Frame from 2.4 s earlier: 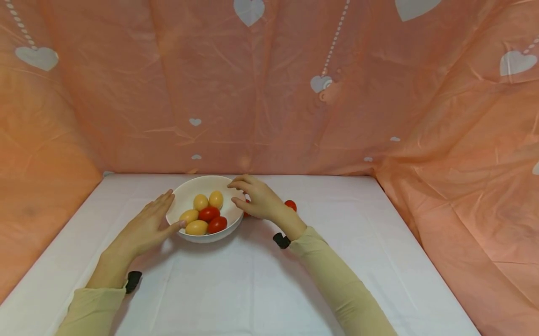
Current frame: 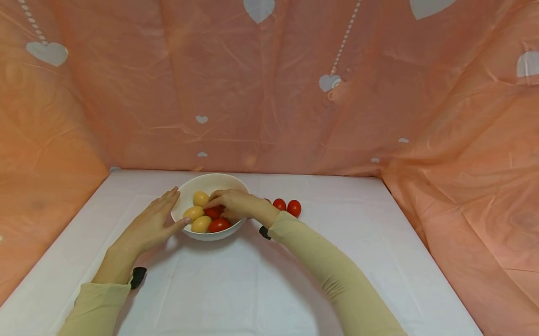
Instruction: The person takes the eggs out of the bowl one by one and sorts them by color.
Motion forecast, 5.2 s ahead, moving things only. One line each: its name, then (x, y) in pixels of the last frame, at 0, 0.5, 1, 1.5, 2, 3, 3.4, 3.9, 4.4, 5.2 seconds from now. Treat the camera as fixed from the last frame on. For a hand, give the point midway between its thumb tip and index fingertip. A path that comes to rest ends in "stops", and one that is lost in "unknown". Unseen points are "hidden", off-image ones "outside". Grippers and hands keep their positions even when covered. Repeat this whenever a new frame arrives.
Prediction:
red egg: (213, 212) (214, 211) (210, 205) (211, 194) (218, 187) (251, 184) (268, 186) (287, 187) (305, 191) (310, 205)
right hand: (209, 212) (209, 211) (206, 206) (207, 196) (215, 186) (247, 185) (265, 186) (284, 188) (300, 190) (306, 203)

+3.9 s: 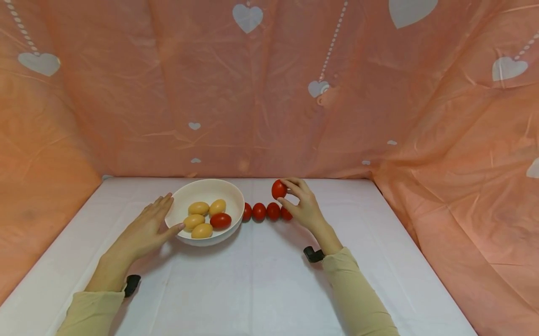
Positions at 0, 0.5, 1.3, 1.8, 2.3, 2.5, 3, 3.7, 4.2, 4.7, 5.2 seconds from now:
red egg: (279, 189) (297, 193) (303, 207) (302, 210) stops
right hand: (277, 191) (293, 192) (299, 206) (298, 209) (297, 208) (296, 207) (292, 195) (265, 192) (237, 197) (220, 209) (214, 217)

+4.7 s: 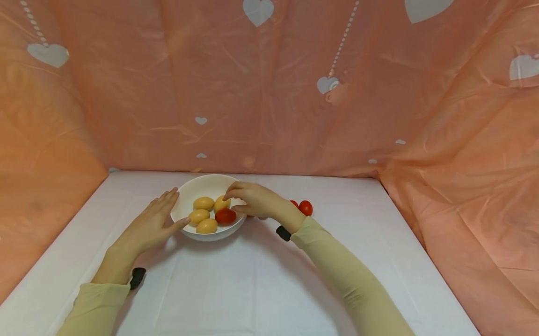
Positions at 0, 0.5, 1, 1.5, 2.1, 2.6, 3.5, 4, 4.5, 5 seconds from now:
red egg: (226, 217) (225, 217) (222, 216) (221, 215) (221, 205) (234, 191) (279, 189) (305, 192) (322, 196) (322, 206)
right hand: (225, 205) (219, 213) (215, 220) (214, 220) (215, 208) (229, 194) (276, 191) (300, 191) (317, 195) (319, 202)

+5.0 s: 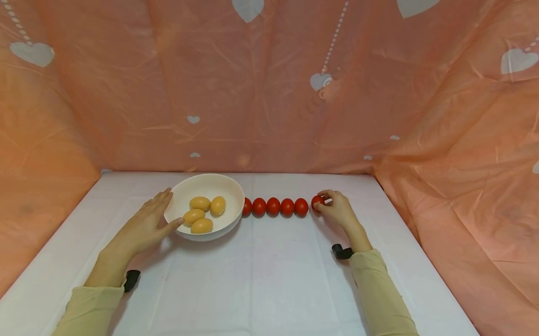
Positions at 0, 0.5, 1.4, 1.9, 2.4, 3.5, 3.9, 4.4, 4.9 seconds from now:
right hand: (314, 200) (311, 203) (313, 199) (306, 192) (287, 190) (233, 190) (219, 196) (213, 203) (210, 206)

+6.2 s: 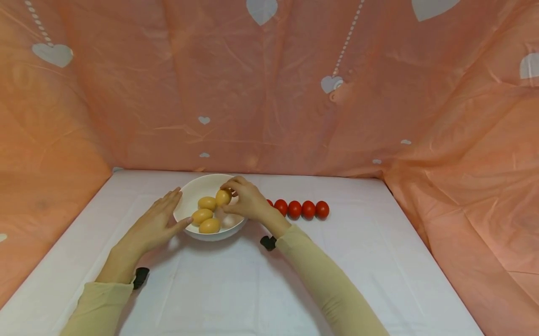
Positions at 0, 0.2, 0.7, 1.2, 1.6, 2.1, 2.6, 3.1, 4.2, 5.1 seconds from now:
yellow egg: (223, 198) (227, 195) (245, 192) (261, 202) (263, 218) (262, 229) stops
right hand: (218, 199) (222, 197) (241, 194) (257, 203) (260, 220) (258, 230) (259, 231) (258, 225) (231, 196) (212, 202)

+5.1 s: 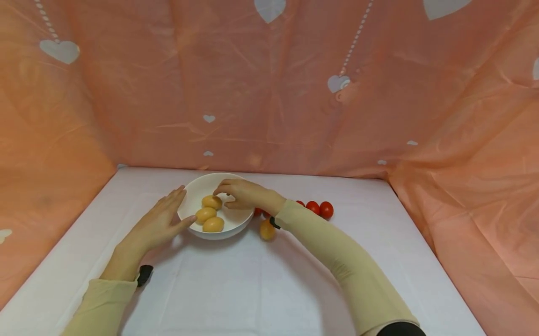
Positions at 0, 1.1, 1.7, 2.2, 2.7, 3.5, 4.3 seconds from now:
yellow egg: (211, 203) (214, 204) (216, 202) (221, 196) (234, 191) (260, 192) (288, 215)
right hand: (216, 201) (209, 205) (211, 202) (216, 198) (229, 194) (256, 192) (284, 215)

